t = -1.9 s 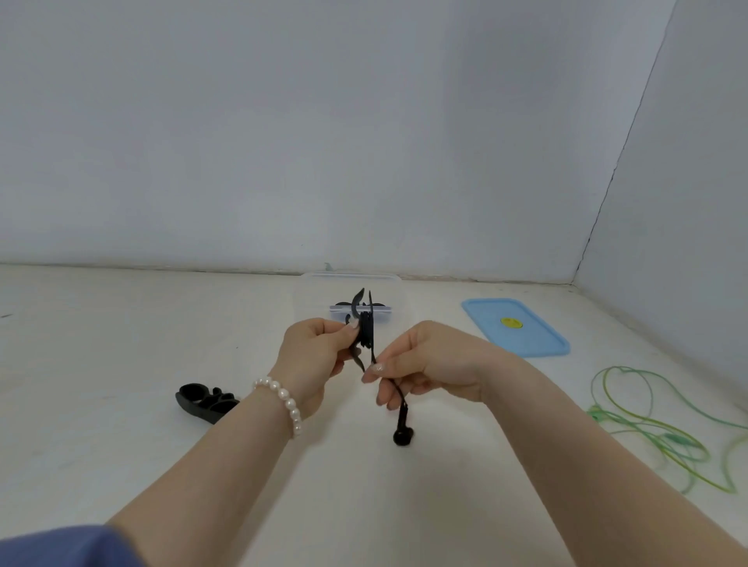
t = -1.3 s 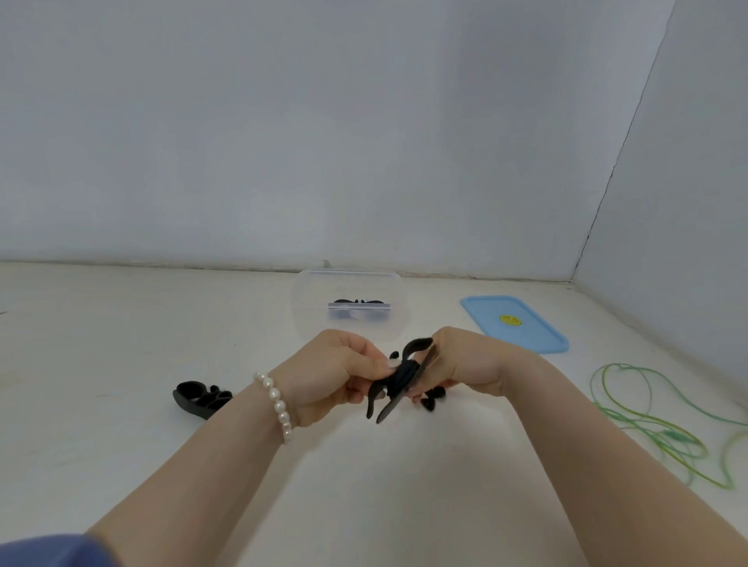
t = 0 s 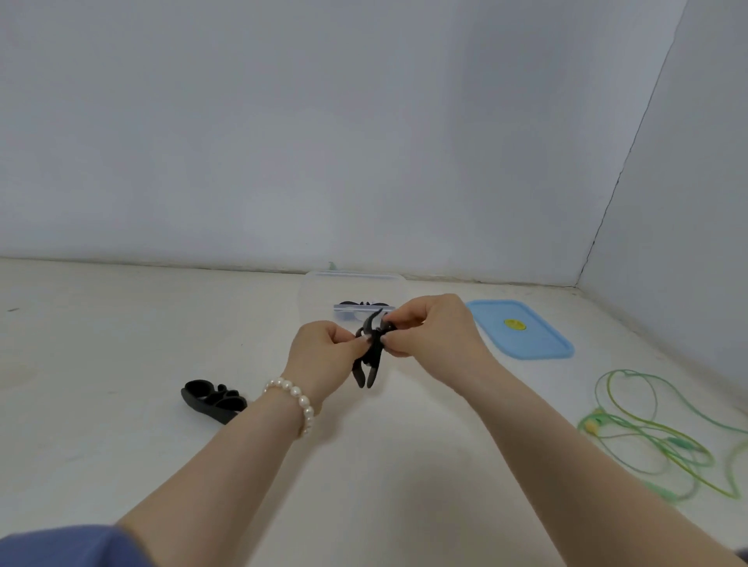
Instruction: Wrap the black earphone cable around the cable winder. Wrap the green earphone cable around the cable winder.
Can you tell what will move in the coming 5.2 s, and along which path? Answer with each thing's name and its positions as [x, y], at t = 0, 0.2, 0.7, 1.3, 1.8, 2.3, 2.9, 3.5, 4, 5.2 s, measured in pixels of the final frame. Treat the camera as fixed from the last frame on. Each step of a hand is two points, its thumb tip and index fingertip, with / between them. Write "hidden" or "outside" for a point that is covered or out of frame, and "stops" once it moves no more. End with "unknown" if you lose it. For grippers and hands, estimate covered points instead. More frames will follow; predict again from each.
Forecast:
black cable winder: [372, 347] [370, 334] [361, 314] [383, 273] [387, 297] [388, 309] hidden hidden hidden hidden
black earphones: [378, 341] [375, 331] [370, 312] hidden hidden hidden hidden hidden hidden hidden
black cable winder: [214, 401] [214, 401] [214, 401] [214, 401] [214, 401] [214, 401] [214, 401] [214, 401] [422, 374] [355, 335]
green earphones: [654, 438] [654, 438] [654, 438] [654, 438] [654, 438] [654, 438] [654, 438] [654, 438] [654, 438] [451, 356]
left hand: [370, 336]/[367, 361] [365, 324]/[363, 336] [380, 313]/[369, 305] [380, 293]/[371, 268] [390, 312]/[373, 294] [378, 313]/[374, 312] [360, 290]/[363, 292] [223, 427]/[257, 384] [426, 378]/[420, 367] [367, 353]/[353, 333]
right hand: [389, 339]/[382, 330] [379, 321]/[361, 310] [373, 326]/[365, 317] [465, 291]/[457, 274] [465, 300]/[457, 286] [457, 305]/[449, 295] [435, 323]/[428, 313] [462, 360]/[454, 358] [607, 398]/[589, 376] [511, 277]/[507, 295]

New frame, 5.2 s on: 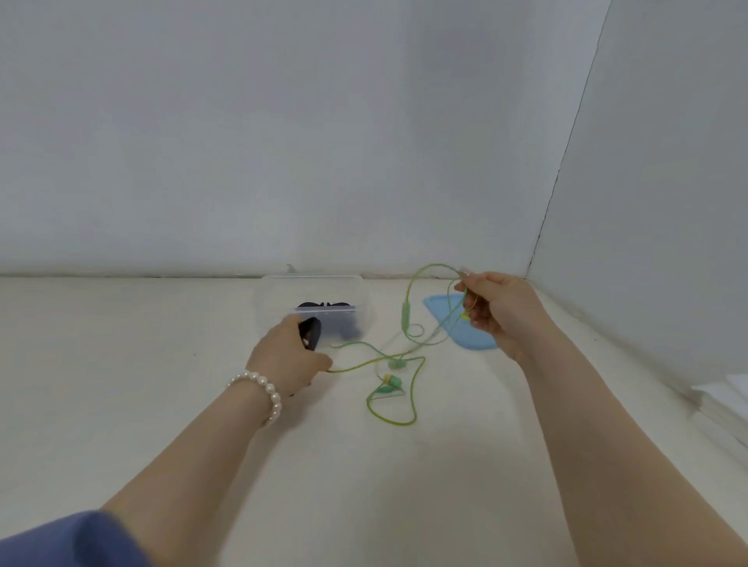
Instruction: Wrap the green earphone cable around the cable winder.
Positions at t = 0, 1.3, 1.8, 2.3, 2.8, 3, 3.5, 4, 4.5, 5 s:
black cable winder: [307, 337] [289, 354] [239, 336] [354, 345] [246, 319] [279, 344] [347, 358] [247, 324] [282, 326] [351, 330]
green earphones: [403, 351] [401, 355] [399, 304] [421, 389] [357, 306] [365, 335] [388, 423] [340, 388] [331, 383] [359, 396]
left hand: [324, 353]/[309, 334] [326, 371]/[333, 346] [267, 325]/[266, 322] [401, 339]/[380, 342] [275, 299]/[259, 297] [302, 341]/[298, 341] [388, 335]/[379, 342] [266, 305]/[253, 307] [283, 278]/[283, 305] [356, 301]/[357, 311]
right hand: [458, 271]/[455, 289] [465, 283]/[461, 253] [544, 283]/[543, 288] [376, 340]/[380, 355] [441, 300]/[441, 299] [469, 279]/[468, 277] [362, 309]/[366, 307] [443, 294]/[413, 277] [464, 263]/[458, 260] [406, 319]/[409, 279]

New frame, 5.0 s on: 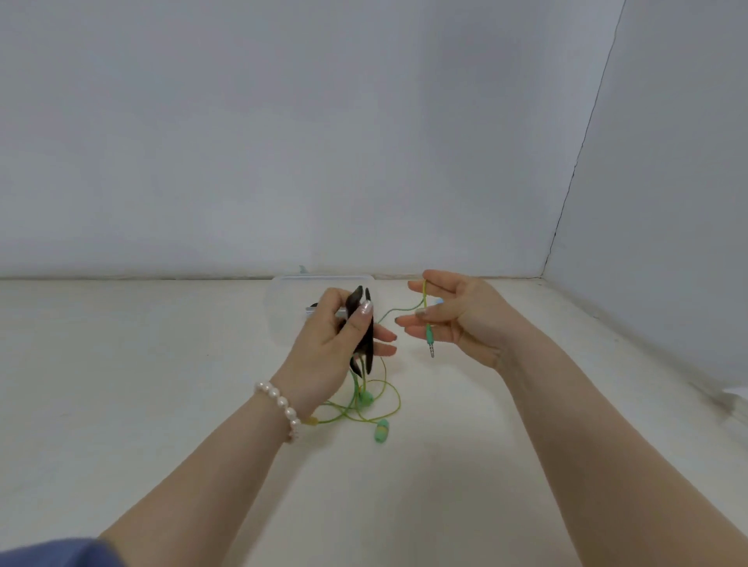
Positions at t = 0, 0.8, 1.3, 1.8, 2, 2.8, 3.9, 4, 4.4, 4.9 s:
black cable winder: [361, 330] [348, 285] [386, 320] [376, 330] [376, 334] [396, 361] [393, 369] [395, 368] [390, 364] [388, 370]
green earphones: [370, 397] [356, 395] [363, 411] [365, 408] [366, 405] [390, 408] [392, 420] [393, 420] [385, 411] [383, 413]
left hand: [366, 301]/[368, 311] [340, 286]/[363, 287] [379, 316]/[398, 320] [373, 320]/[385, 330] [375, 323]/[382, 333] [396, 353]/[408, 364] [390, 369]/[396, 372] [390, 371]/[396, 369] [383, 370]/[388, 362] [382, 373]/[388, 371]
right hand: [418, 319]/[421, 279] [427, 303]/[416, 290] [407, 313]/[405, 274] [393, 327]/[385, 331] [398, 346]/[394, 344] [420, 303]/[440, 321] [388, 368]/[391, 376] [389, 368]/[390, 375] [429, 354]/[414, 345] [414, 308]/[406, 301]

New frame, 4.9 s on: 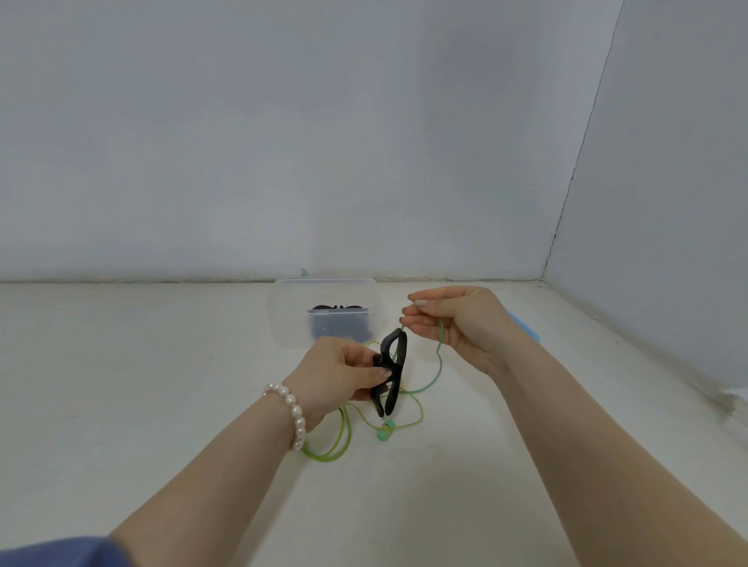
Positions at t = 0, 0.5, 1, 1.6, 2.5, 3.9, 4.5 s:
black cable winder: [390, 372] [379, 361] [376, 353] [371, 345] [406, 355] [401, 337] [393, 370]
green earphones: [386, 414] [383, 407] [379, 402] [376, 399] [390, 405] [412, 396] [446, 360]
left hand: [385, 375]/[391, 373] [374, 358]/[375, 368] [375, 345]/[382, 349] [367, 339]/[377, 352] [400, 347]/[409, 349] [395, 333]/[409, 342] [390, 363]/[388, 374]
right hand: [416, 310]/[408, 303] [418, 307]/[408, 300] [409, 300]/[400, 289] [401, 314]/[391, 306] [413, 358]/[423, 357] [387, 374]/[400, 394] [426, 334]/[434, 340]

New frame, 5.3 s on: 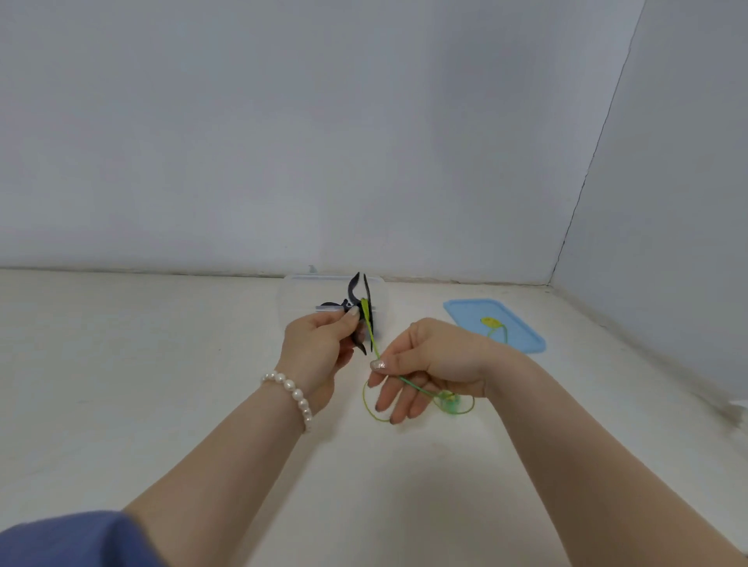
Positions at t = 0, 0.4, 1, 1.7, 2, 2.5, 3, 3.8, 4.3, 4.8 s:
black cable winder: [361, 312] [409, 344] [389, 367] [399, 340] [407, 395] [382, 370] [367, 310] [410, 370] [393, 381] [381, 361]
green earphones: [415, 388] [466, 402] [450, 384] [430, 394] [442, 393] [435, 372] [424, 410] [447, 394] [438, 398] [424, 392]
left hand: [361, 312]/[369, 322] [404, 342]/[414, 340] [386, 359]/[373, 374] [398, 339]/[406, 345] [403, 389]/[407, 394] [378, 364]/[374, 372] [363, 307]/[369, 317] [412, 370]/[411, 372] [388, 374]/[391, 378] [376, 352]/[373, 359]
right hand: [373, 371]/[371, 389] [402, 370]/[415, 377] [420, 349]/[420, 351] [401, 374]/[407, 381] [420, 383]/[426, 384] [413, 344]/[420, 351] [367, 357]/[365, 382] [409, 379]/[425, 381] [427, 355]/[427, 359] [418, 321]/[422, 324]

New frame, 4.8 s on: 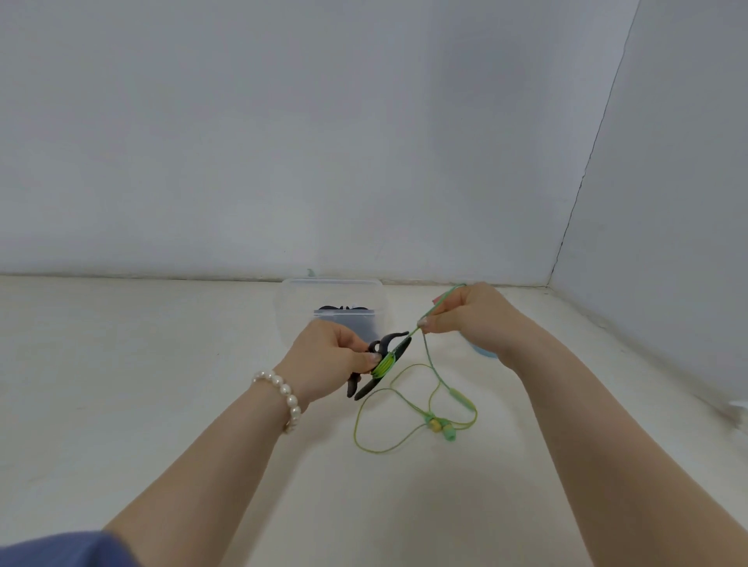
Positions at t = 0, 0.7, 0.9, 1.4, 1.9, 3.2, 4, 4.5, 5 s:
black cable winder: [380, 365] [317, 299] [322, 302] [367, 307] [387, 318] [368, 341] [395, 337] [383, 381] [360, 319]
green earphones: [423, 395] [379, 392] [372, 393] [385, 406] [390, 404] [423, 404] [412, 407] [469, 387] [420, 399]
left hand: [374, 355]/[372, 363] [313, 296]/[317, 305] [320, 302]/[323, 310] [364, 310]/[371, 317] [383, 318]/[389, 327] [367, 338]/[362, 346] [392, 340]/[398, 345] [381, 374]/[377, 375] [360, 318]/[362, 327]
right hand: [416, 324]/[420, 327] [381, 306]/[378, 313] [393, 273]/[392, 316] [387, 410]/[392, 433] [394, 417]/[405, 441] [378, 362]/[372, 369] [399, 375]/[401, 392] [422, 345]/[428, 360] [368, 379]/[362, 399]

